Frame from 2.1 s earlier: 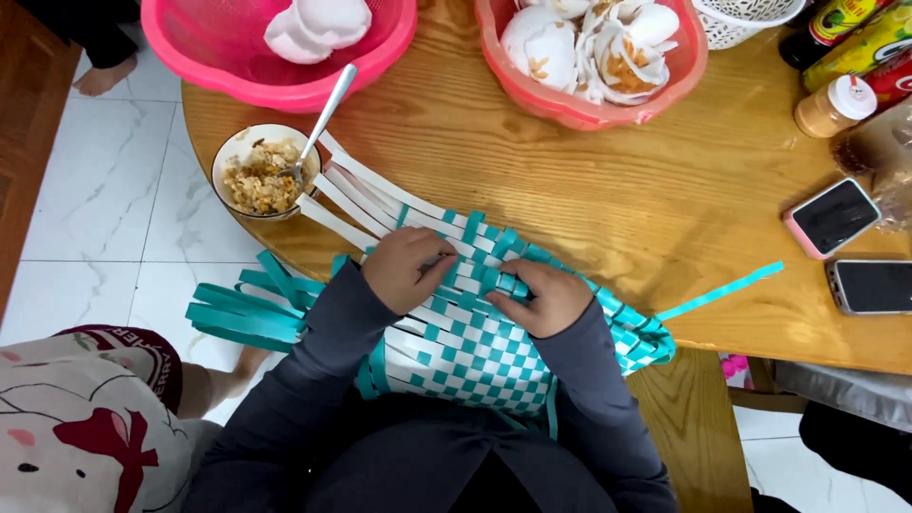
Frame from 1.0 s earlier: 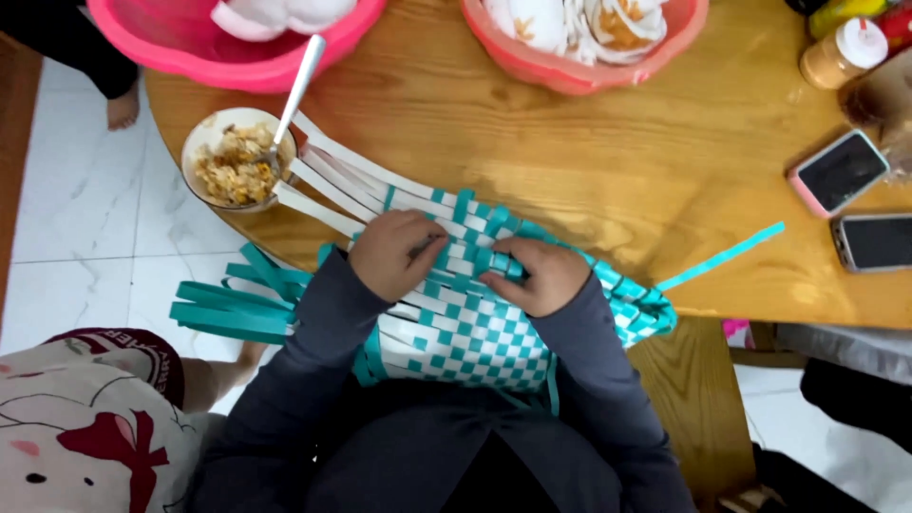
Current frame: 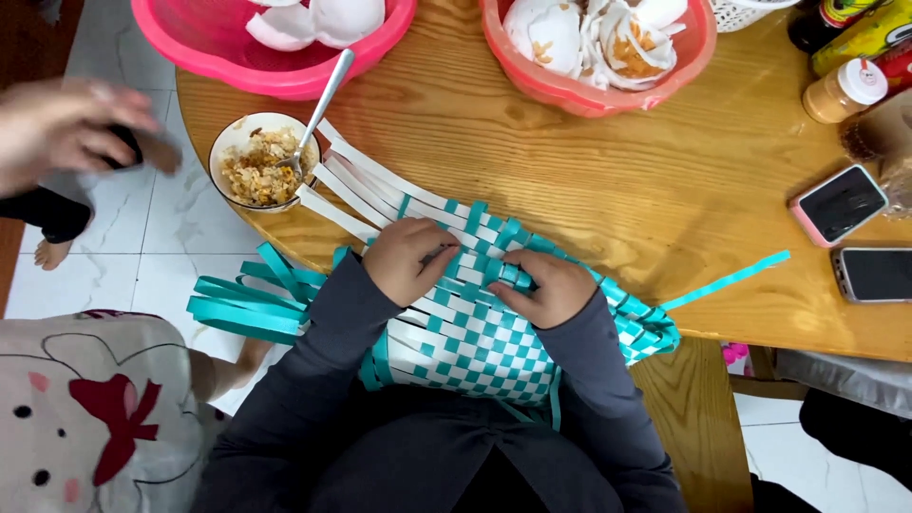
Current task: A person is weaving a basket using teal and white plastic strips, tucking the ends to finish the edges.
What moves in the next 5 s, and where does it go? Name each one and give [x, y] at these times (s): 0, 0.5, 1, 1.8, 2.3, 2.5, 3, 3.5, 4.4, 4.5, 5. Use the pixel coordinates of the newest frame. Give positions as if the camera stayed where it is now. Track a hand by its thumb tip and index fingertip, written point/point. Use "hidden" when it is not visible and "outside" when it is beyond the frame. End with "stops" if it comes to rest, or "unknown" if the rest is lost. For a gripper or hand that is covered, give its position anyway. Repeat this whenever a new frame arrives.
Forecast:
teal and white woven basket: [477, 313] [477, 312] [478, 309] [480, 307] [472, 317] [467, 310] [465, 312] [465, 322] [477, 329] [480, 332] [475, 318]
left hand: [456, 246]/[458, 245] [456, 248]/[459, 244] [457, 248]/[460, 242] [457, 262]/[453, 253] [450, 310]/[454, 284] [446, 297]/[454, 271] [452, 289]/[452, 267] [465, 287]/[467, 263] [472, 326]/[482, 284] [475, 334]/[487, 292] [493, 236]/[481, 221]
right hand: [492, 283]/[502, 256] [492, 282]/[503, 256] [499, 288]/[506, 255] [476, 290]/[492, 256] [462, 327]/[464, 276] [457, 330]/[467, 263] [464, 311]/[465, 258] [480, 313]/[480, 283] [525, 348]/[531, 297] [532, 347]/[538, 305] [543, 271]/[551, 226]

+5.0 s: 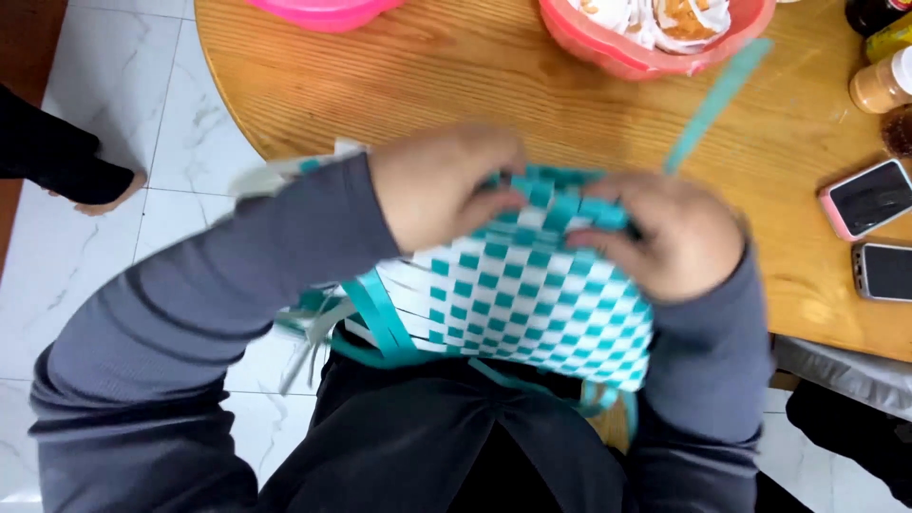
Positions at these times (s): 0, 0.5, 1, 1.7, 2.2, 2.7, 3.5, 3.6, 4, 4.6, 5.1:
teal and white woven basket: [492, 278] [477, 273] [465, 281] [462, 275] [463, 273] [462, 273] [463, 276] [460, 276] stops
left hand: [519, 196]/[509, 181] [477, 175]/[476, 165] [464, 207]/[460, 196] [461, 205]/[460, 201] [464, 210]/[461, 207] [466, 208]/[464, 204] [465, 214]/[461, 211] [465, 213]/[462, 209] [465, 214]/[461, 202] [469, 198]/[464, 197] [469, 189]/[461, 196]
right hand: [565, 238]/[579, 193] [467, 220]/[487, 162] [445, 270]/[469, 193] [464, 243]/[460, 193] [460, 244]/[462, 205] [468, 210]/[470, 220] [483, 222]/[483, 213] [473, 237]/[473, 203] [463, 259]/[464, 210] stops

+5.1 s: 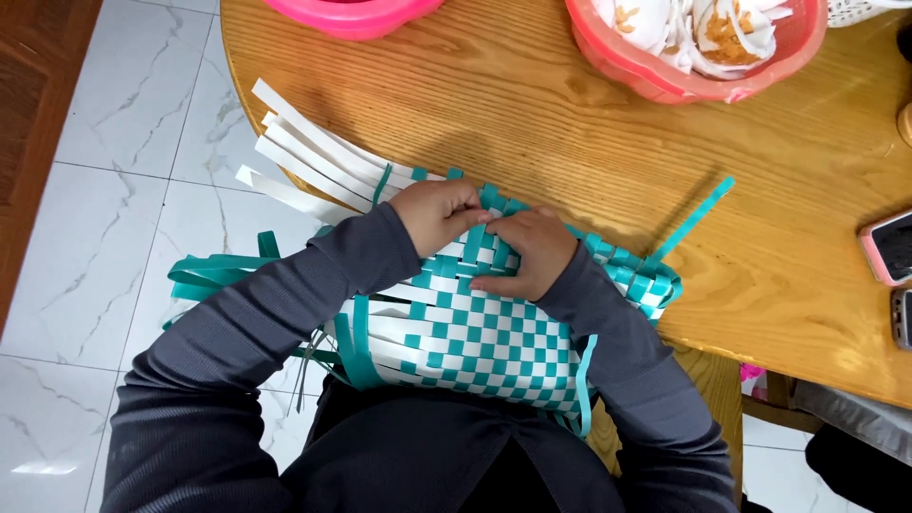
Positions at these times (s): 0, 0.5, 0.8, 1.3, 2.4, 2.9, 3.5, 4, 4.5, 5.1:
teal and white woven basket: [467, 294] [466, 294] [467, 293] [468, 295] [459, 293] [456, 295] [459, 297] [455, 300] [453, 296] [493, 279]
left hand: [485, 211]/[476, 217] [490, 225]/[476, 215] [500, 200]/[481, 220] [468, 239]/[476, 219] [455, 232]/[443, 224] [457, 223]/[450, 233] [461, 220]/[455, 224] [426, 234]/[416, 226] [451, 233]/[441, 223] [550, 183]/[545, 177]
right hand: [470, 287]/[485, 234] [470, 290]/[489, 238] [475, 288]/[490, 233] [486, 263]/[487, 224] [465, 230]/[459, 206] [463, 227]/[451, 217] [465, 232]/[481, 256] [456, 243]/[471, 257] [464, 235]/[458, 213] [521, 211]/[531, 188]

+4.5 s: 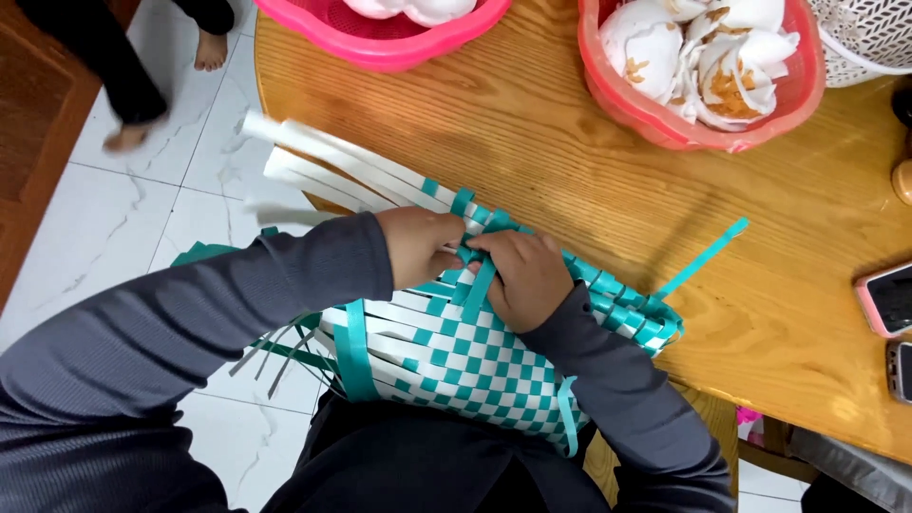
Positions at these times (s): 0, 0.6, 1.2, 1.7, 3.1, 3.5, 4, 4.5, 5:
teal and white woven basket: [459, 322] [500, 308] [532, 326] [554, 297] [489, 314] [484, 324] [485, 329] [486, 330] [479, 341]
left hand: [460, 260]/[450, 249] [563, 223]/[560, 217] [427, 419]/[406, 303] [482, 313]/[377, 193] [515, 323]/[491, 268] [517, 333]/[483, 299] [509, 329]/[477, 309] [508, 332]/[479, 316] [491, 332]/[474, 321]
right hand: [474, 263]/[469, 241] [531, 244]/[541, 223] [639, 271]/[663, 271] [752, 210]/[756, 223] [588, 292]/[601, 272] [585, 304]/[597, 281] [583, 318]/[600, 287] [569, 322]/[583, 277] [546, 339]/[572, 294]

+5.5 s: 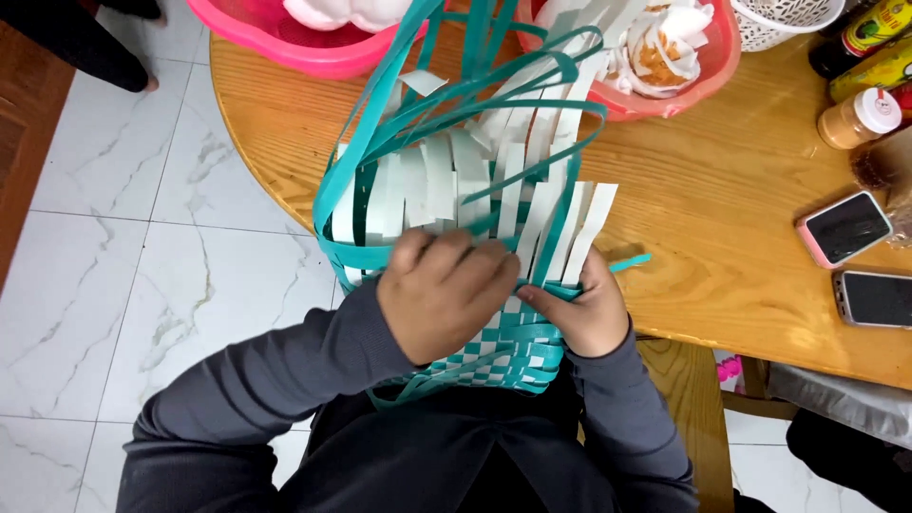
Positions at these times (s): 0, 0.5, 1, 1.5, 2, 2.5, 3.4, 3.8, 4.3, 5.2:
teal and white woven basket: [456, 299] [455, 294] [455, 286] [450, 292] [448, 287] [450, 287] [446, 291] [453, 287] [456, 273] [456, 298]
left hand: [506, 264]/[506, 262] [507, 251]/[532, 260] [521, 260]/[519, 270] [511, 264]/[513, 266] [505, 263]/[510, 265] [509, 260]/[511, 265] [533, 254]/[541, 255] [384, 308]/[292, 251] [430, 321]/[348, 274] [374, 235]/[376, 233]
right hand: [521, 288]/[537, 243] [522, 294]/[542, 245] [558, 311]/[566, 265] [543, 294]/[532, 270] [560, 294]/[550, 292] [590, 297]/[546, 274] [519, 270]/[526, 251] [528, 252]/[535, 238] [506, 211]/[510, 188] [538, 243]/[543, 228]

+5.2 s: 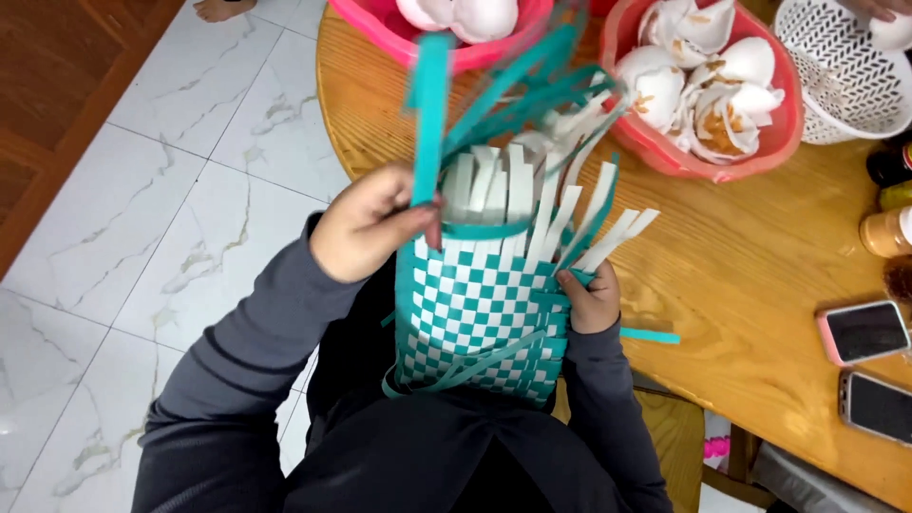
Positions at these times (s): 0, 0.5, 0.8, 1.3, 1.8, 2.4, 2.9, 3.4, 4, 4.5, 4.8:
teal and white woven basket: [482, 296] [478, 291] [473, 296] [451, 274] [445, 282] [508, 303] [510, 297] [503, 295] [502, 299] [500, 297] [495, 297]
left hand: [436, 221]/[438, 220] [369, 330]/[346, 308] [355, 266]/[372, 262] [467, 371]/[471, 359] [518, 434]/[524, 426] [615, 445]/[626, 442] [507, 285]/[532, 257] [495, 282]/[494, 227] [499, 279]/[489, 241] [482, 218]/[501, 220] [498, 209]/[512, 216]
right hand: [564, 270]/[573, 258] [566, 265]/[577, 249] [565, 269]/[587, 245] [487, 352]/[479, 340] [409, 284]/[407, 268] [546, 318]/[538, 303] [540, 303]/[531, 289] [536, 297]/[529, 291] [534, 309]/[528, 302] [525, 309]/[522, 302] [522, 312]/[517, 304]

